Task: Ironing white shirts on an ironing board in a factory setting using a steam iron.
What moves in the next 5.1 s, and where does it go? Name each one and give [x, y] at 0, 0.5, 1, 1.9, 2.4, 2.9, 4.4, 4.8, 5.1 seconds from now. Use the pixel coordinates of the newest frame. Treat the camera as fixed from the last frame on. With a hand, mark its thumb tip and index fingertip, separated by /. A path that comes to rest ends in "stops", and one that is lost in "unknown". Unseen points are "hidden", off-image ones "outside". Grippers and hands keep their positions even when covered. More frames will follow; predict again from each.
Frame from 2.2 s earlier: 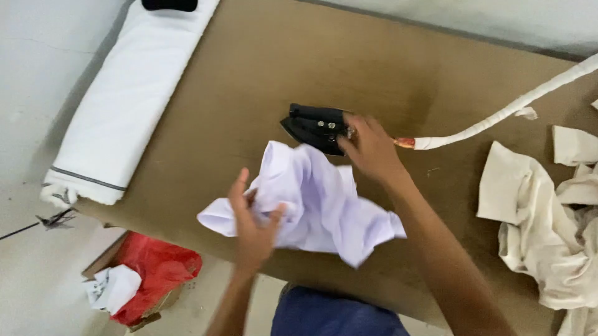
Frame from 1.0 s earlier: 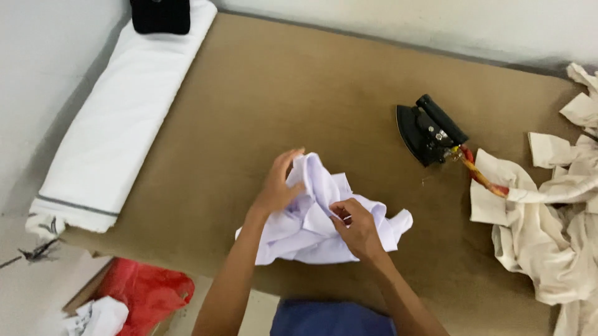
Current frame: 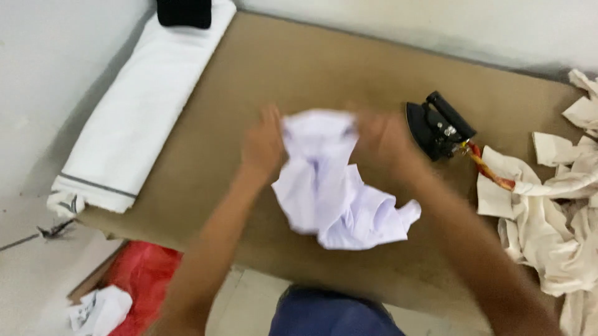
white short-sleeved shirt: [332, 187] [317, 151] [314, 160] [309, 168] [281, 247] outside [297, 214] [299, 215] [302, 215]
left hand: [282, 128]/[277, 124] [282, 215]/[283, 207] [281, 218]/[283, 209] [320, 230]/[328, 237] [219, 321]/[237, 313] [110, 327]/[101, 324] [384, 255]/[388, 237] [379, 251]/[386, 249] [385, 250]/[388, 244]
right hand: [362, 128]/[361, 109] [362, 214]/[361, 209] [362, 214]/[363, 208] [334, 243]/[342, 238] [328, 250]/[330, 254] [408, 335]/[397, 325] [404, 204]/[405, 207] [422, 198]/[418, 196] [432, 106]/[446, 113]

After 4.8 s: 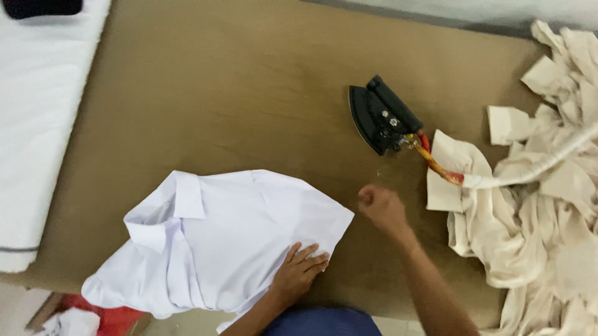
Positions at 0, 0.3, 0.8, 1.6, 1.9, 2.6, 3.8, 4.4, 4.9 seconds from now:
white short-sleeved shirt: [229, 241] [228, 246] [218, 245] [217, 250] [205, 248] [225, 244] [351, 320] [295, 237] [286, 233]
black steam iron: [383, 117] [379, 121] [333, 227] [275, 211] [217, 186] [349, 211] [345, 132] [345, 132] [334, 126]
left hand: [320, 267]/[327, 264] [324, 269]/[326, 263] [315, 281]/[323, 273] [198, 183]/[192, 183] [177, 195]/[168, 179] [155, 243]/[152, 240] [188, 328]/[190, 310] [170, 230]/[156, 226] [234, 178]/[226, 169]
right hand: [364, 202]/[361, 198] [369, 96]/[385, 103] [316, 221]/[333, 215] [251, 209]/[271, 197] [178, 176]/[200, 166] [334, 199]/[353, 198] [536, 240]/[493, 223] [296, 160]/[306, 151] [327, 113]/[350, 108]

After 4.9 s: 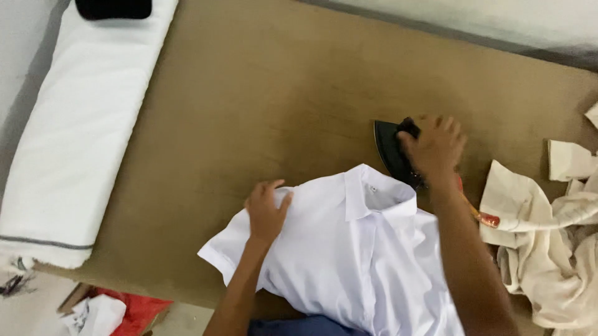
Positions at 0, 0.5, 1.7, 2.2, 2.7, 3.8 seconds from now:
white short-sleeved shirt: [341, 257] [338, 263] [313, 274] [301, 286] [308, 271] [360, 261]
black steam iron: [400, 152] [317, 194] [285, 158] [225, 222] [206, 289] [292, 259]
left hand: [291, 195]/[282, 185] [221, 270]/[210, 267] [205, 255]/[196, 250] [235, 314]/[230, 306] [235, 327]/[230, 320] [271, 192]/[266, 191]
right hand: [392, 138]/[415, 133] [305, 171]/[325, 173] [258, 201]/[260, 172] [222, 228]/[234, 198] [189, 282]/[203, 257] [293, 226]/[306, 233]

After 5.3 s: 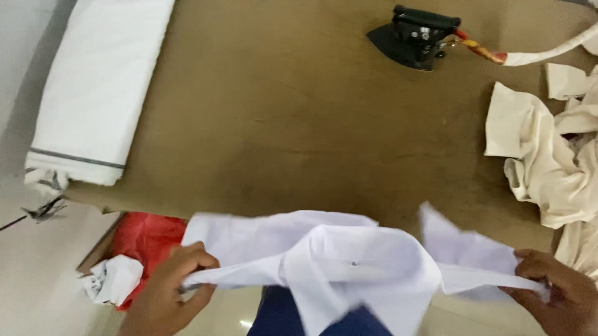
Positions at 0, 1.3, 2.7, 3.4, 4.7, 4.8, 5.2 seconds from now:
white short-sleeved shirt: [341, 261] [324, 169] [322, 143] [322, 137] [301, 167] [301, 167] [314, 165]
black steam iron: [413, 39] [413, 39] [413, 39] [366, 54] [327, 147] [331, 141] [383, 148]
left hand: [215, 283]/[217, 274] [212, 174]/[185, 172] [309, 99]/[303, 93] [311, 96]/[299, 80] [325, 106]/[315, 105] [325, 105]/[316, 106] [329, 103]/[327, 97]
right hand: [494, 281]/[501, 269] [449, 178]/[454, 189] [349, 96]/[349, 94] [359, 45]/[377, 60] [314, 139]/[329, 142] [317, 133]/[331, 136] [378, 141]/[387, 149]

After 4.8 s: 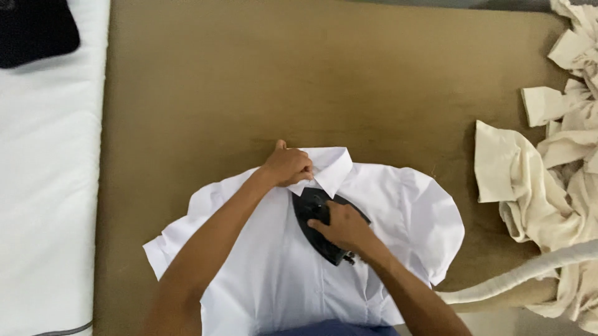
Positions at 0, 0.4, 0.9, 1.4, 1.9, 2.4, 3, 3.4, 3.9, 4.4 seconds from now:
white short-sleeved shirt: [299, 252] [313, 249] [315, 244] [311, 207] [299, 173] [307, 175] [317, 179] [315, 182] [315, 180] [309, 174]
black steam iron: [327, 224] [386, 229] [499, 234] [496, 234] [496, 234] [496, 234] [496, 234] [466, 226] [431, 254] [379, 285]
left hand: [311, 174]/[302, 176] [316, 175]/[313, 166] [240, 180]/[229, 178] [222, 114]/[207, 115] [322, 153]/[317, 134] [409, 171]/[407, 152] [431, 166]/[426, 147] [434, 279]/[430, 255] [334, 287]/[335, 278] [307, 268]/[306, 285]
right hand: [311, 222]/[326, 216] [381, 227]/[390, 226] [498, 215]/[520, 214] [391, 108]/[399, 105] [418, 131]/[436, 122] [421, 261]/[423, 231] [431, 272]/[428, 254] [457, 214]/[459, 204] [411, 245]/[418, 238] [356, 308]/[360, 276]

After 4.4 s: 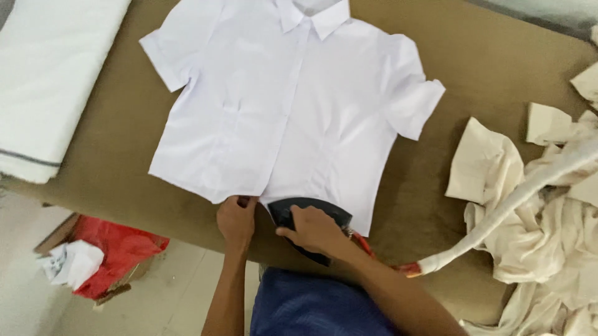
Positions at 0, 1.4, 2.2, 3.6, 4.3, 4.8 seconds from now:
white short-sleeved shirt: [285, 112] [282, 110] [278, 109] [259, 100] [288, 112] [278, 102]
black steam iron: [308, 227] [297, 227] [248, 176] [185, 189] [171, 180] [184, 105]
left hand: [254, 198]/[248, 211] [250, 198]/[256, 190] [172, 169]/[153, 169] [142, 159]/[127, 155] [193, 35]/[188, 34] [162, 157]/[168, 165]
right hand: [276, 232]/[296, 217] [274, 214]/[296, 213] [216, 167]/[238, 165] [150, 186]/[183, 175] [132, 188]/[157, 178] [167, 84]/[187, 91]

